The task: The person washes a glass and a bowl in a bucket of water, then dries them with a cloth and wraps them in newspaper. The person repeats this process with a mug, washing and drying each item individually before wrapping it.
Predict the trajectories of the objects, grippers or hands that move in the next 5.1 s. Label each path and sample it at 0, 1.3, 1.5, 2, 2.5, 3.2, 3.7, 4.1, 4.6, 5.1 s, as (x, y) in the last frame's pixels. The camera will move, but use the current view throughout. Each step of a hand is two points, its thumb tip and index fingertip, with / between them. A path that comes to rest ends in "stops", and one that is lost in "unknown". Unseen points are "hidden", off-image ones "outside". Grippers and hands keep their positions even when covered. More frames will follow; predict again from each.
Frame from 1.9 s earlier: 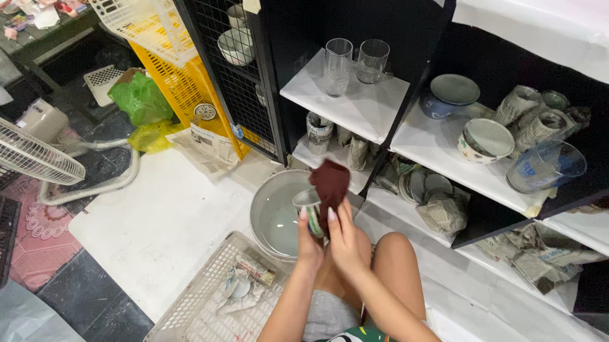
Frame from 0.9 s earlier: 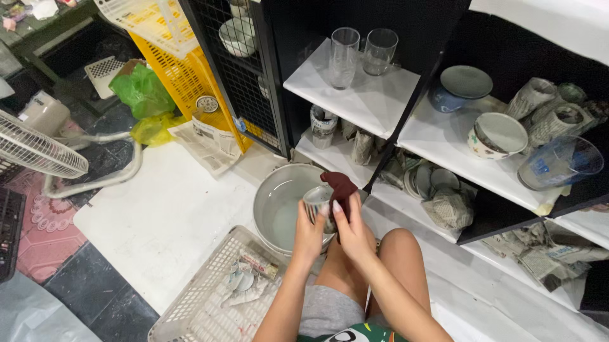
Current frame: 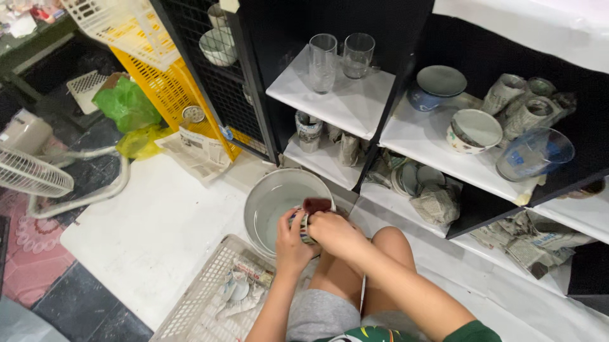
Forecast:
striped ceramic cup: (307, 227) (378, 239) (423, 255) (454, 258) (435, 251) (422, 265) (374, 255) (308, 239) (335, 234) (410, 268)
maroon cloth: (318, 205) (391, 291) stops
newspaper sheet with blue headline: (528, 235) (528, 235) (528, 235) (528, 235) (528, 246) (507, 287) (453, 268) (402, 260) (396, 283) (430, 283)
left hand: (318, 242)/(303, 211) (388, 261)/(372, 216) (432, 280)/(418, 230) (465, 284)/(453, 238) (443, 263)/(428, 228) (411, 258)/(425, 255) (373, 277)/(376, 231) (305, 252)/(302, 222) (345, 265)/(331, 214) (424, 300)/(403, 244)
right hand: (318, 235)/(314, 231) (409, 270)/(409, 246) (444, 266)/(431, 246) (515, 252)/(523, 248) (512, 217)/(520, 217) (485, 315)/(488, 308) (527, 315)/(472, 278) (479, 291)/(473, 281) (467, 321)/(454, 306) outside/(470, 290)

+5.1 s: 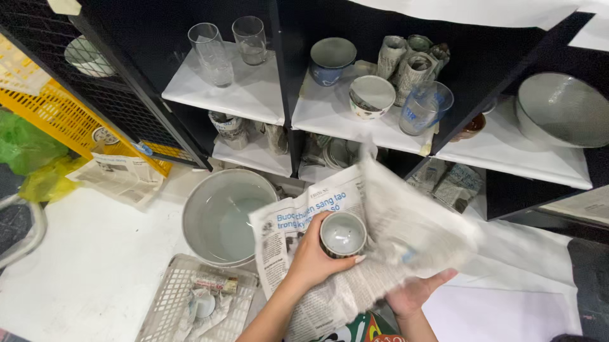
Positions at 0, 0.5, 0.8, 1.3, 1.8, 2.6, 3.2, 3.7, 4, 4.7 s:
striped ceramic cup: (343, 235) (350, 223) (348, 217) (361, 209) (332, 219) hidden hidden hidden hidden hidden
newspaper sheet with blue headline: (366, 242) (366, 239) (361, 235) (357, 231) (340, 223) (348, 220) (340, 216) (346, 204) (350, 203) (353, 205)
left hand: (358, 260)/(333, 214) (360, 249)/(340, 200) (360, 245)/(334, 192) (287, 229)/(283, 212) (315, 224)/(308, 206) (335, 252)/(333, 213) (327, 240)/(332, 231) (332, 231)/(338, 206) (343, 259)/(341, 223) (343, 227)/(342, 220)
right hand: (449, 272)/(405, 237) (369, 215)/(352, 208) (356, 242)/(341, 238) (349, 255)/(344, 244) (347, 263)/(343, 257) (365, 231)/(340, 234) (349, 226)/(335, 221) (353, 226)/(338, 214) (356, 220)/(343, 213) (357, 221)/(352, 209)

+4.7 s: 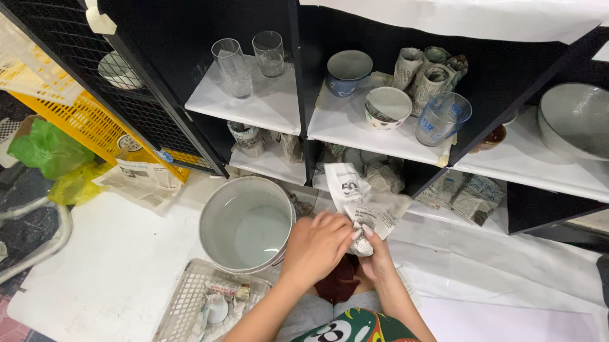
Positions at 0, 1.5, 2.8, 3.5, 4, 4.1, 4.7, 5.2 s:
newspaper sheet with blue headline: (364, 214) (374, 231) (366, 232) (359, 230) (351, 229) (354, 227) (351, 216) (336, 222)
left hand: (353, 236)/(352, 229) (361, 263)/(366, 234) (354, 239)/(349, 210) (354, 244)/(354, 217) (342, 232)/(351, 220) (345, 238)/(357, 229) (351, 227)/(331, 191) (332, 229)/(323, 196)
right hand: (367, 229)/(363, 217) (388, 233)/(373, 223) (381, 226)/(369, 218) (364, 232)/(368, 217) (359, 237)/(359, 206) (364, 243)/(366, 193) (358, 225)/(362, 202) (338, 226)/(331, 205)

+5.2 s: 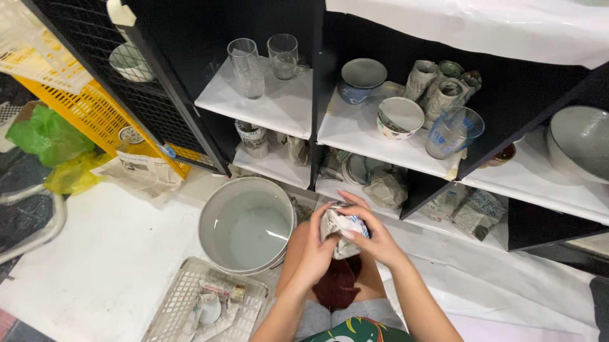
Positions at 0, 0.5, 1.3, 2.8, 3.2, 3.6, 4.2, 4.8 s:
newspaper sheet with blue headline: (343, 230) (338, 221) (325, 224) (263, 245) (196, 300) (213, 320) (232, 290) (214, 284)
left hand: (337, 236)/(329, 202) (305, 234)/(303, 207) (316, 227)/(313, 207) (278, 245)/(265, 220) (223, 296)/(214, 285) (223, 311)/(216, 312) (244, 290)/(237, 289) (199, 302)/(192, 301)
right hand: (345, 234)/(339, 212) (361, 204)/(349, 194) (342, 222)/(344, 207) (271, 243)/(262, 233) (223, 292)/(214, 264) (238, 276)/(234, 268) (259, 259)/(253, 257) (234, 270)/(234, 274)

